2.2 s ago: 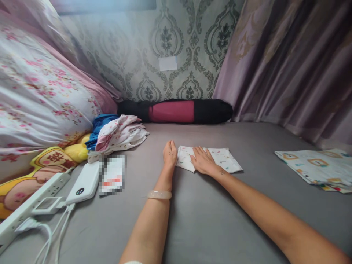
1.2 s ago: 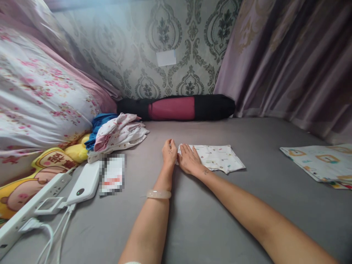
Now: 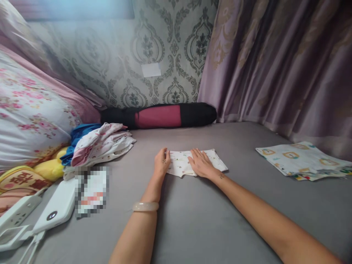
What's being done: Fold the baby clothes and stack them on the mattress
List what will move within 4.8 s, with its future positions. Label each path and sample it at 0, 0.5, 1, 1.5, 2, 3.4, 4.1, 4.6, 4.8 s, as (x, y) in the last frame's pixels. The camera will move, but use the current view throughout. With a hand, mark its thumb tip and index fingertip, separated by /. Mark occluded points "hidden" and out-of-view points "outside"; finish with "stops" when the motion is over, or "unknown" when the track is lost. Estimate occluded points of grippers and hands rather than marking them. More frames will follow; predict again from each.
small white baby garment with tiny prints: (194, 162) (194, 162) (194, 162) (194, 162) (197, 162) (225, 151) (323, 148) (322, 151) (316, 154)
left hand: (168, 152)/(169, 149) (173, 153)/(174, 150) (184, 160)/(185, 155) (190, 164)/(189, 157) (175, 157)/(172, 153) (203, 142)/(195, 147) (282, 146)/(279, 152) (285, 150)/(281, 157) (281, 154)/(280, 159)
right hand: (189, 158)/(191, 150) (191, 158)/(192, 151) (195, 159)/(195, 152) (202, 156)/(203, 151) (207, 153)/(207, 147) (234, 149)/(234, 151) (328, 137)/(326, 136) (326, 141)/(325, 140) (320, 143)/(322, 143)

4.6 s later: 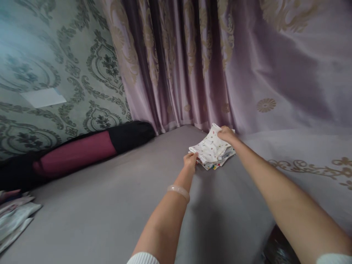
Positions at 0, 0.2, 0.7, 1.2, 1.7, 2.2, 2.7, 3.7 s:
left hand: (199, 150)/(199, 156) (199, 153)/(199, 157) (171, 172)/(169, 172) (155, 181)/(157, 181) stops

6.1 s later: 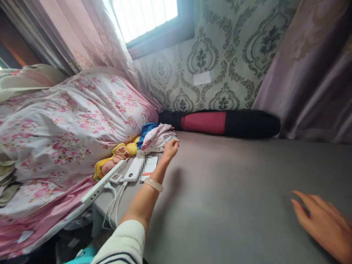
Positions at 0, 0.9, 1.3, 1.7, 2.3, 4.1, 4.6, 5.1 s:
pink heart-print long-sleeve baby shirt: (158, 135) (163, 131) (198, 128) (251, 169) (259, 188) (249, 128) (249, 132) (243, 153)
left hand: (178, 144)/(181, 143) (156, 124)/(156, 126) (189, 117)/(190, 119) (264, 140)/(263, 140) (235, 180)/(231, 176) unknown

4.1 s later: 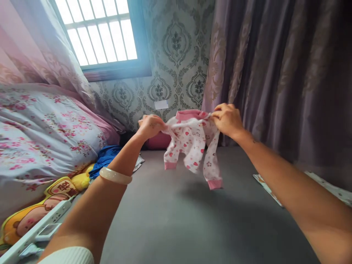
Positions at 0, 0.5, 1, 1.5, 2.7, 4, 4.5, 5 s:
pink heart-print long-sleeve baby shirt: (192, 141) (188, 142) (187, 158) (188, 154) (185, 151) (190, 216) (188, 201) (189, 207)
right hand: (209, 118)/(209, 119) (212, 128)/(211, 131) (207, 130)/(208, 134) (207, 128)/(207, 131) (208, 117)/(205, 119) (202, 166)/(204, 167) (200, 163)/(201, 164) (194, 165)/(195, 167)

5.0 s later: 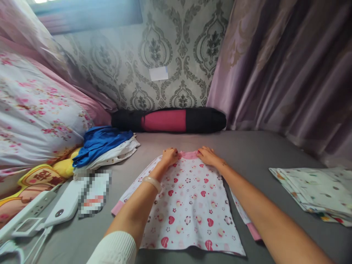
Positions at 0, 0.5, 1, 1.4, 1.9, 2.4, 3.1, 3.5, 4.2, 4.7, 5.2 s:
pink heart-print long-sleeve baby shirt: (190, 198) (190, 190) (187, 185) (187, 182) (187, 181) (187, 182) (187, 180) (188, 180) (189, 181) stops
left hand: (179, 154)/(178, 154) (180, 147)/(179, 148) (160, 152)/(158, 155) (144, 178)/(140, 179) unknown
right hand: (198, 153)/(198, 154) (197, 148)/(197, 148) (218, 152)/(217, 155) (237, 190)/(243, 190) (257, 168)/(248, 167) (258, 167)/(250, 161) (222, 166)/(217, 166) (220, 163)/(217, 164) (201, 197)/(201, 182) (211, 204)/(210, 188) (211, 204)/(210, 188)

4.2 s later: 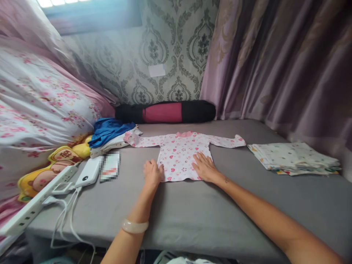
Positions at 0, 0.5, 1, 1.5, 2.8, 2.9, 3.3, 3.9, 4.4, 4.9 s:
left hand: (161, 165)/(156, 163) (157, 165)/(156, 164) (158, 169)/(160, 166) (181, 164)/(183, 161) (199, 158)/(193, 152) (196, 157)/(190, 151) (187, 154)/(179, 148) (180, 151)/(169, 146) (176, 151)/(170, 146) (177, 155)/(173, 149)
right hand: (193, 165)/(194, 156) (200, 169)/(201, 160) (201, 169)/(201, 160) (197, 161)/(197, 156) (195, 133)/(193, 132) (192, 132)/(191, 131) (188, 131)/(187, 131) (178, 133)/(176, 134) (182, 143)/(185, 138) (187, 169)/(185, 158)

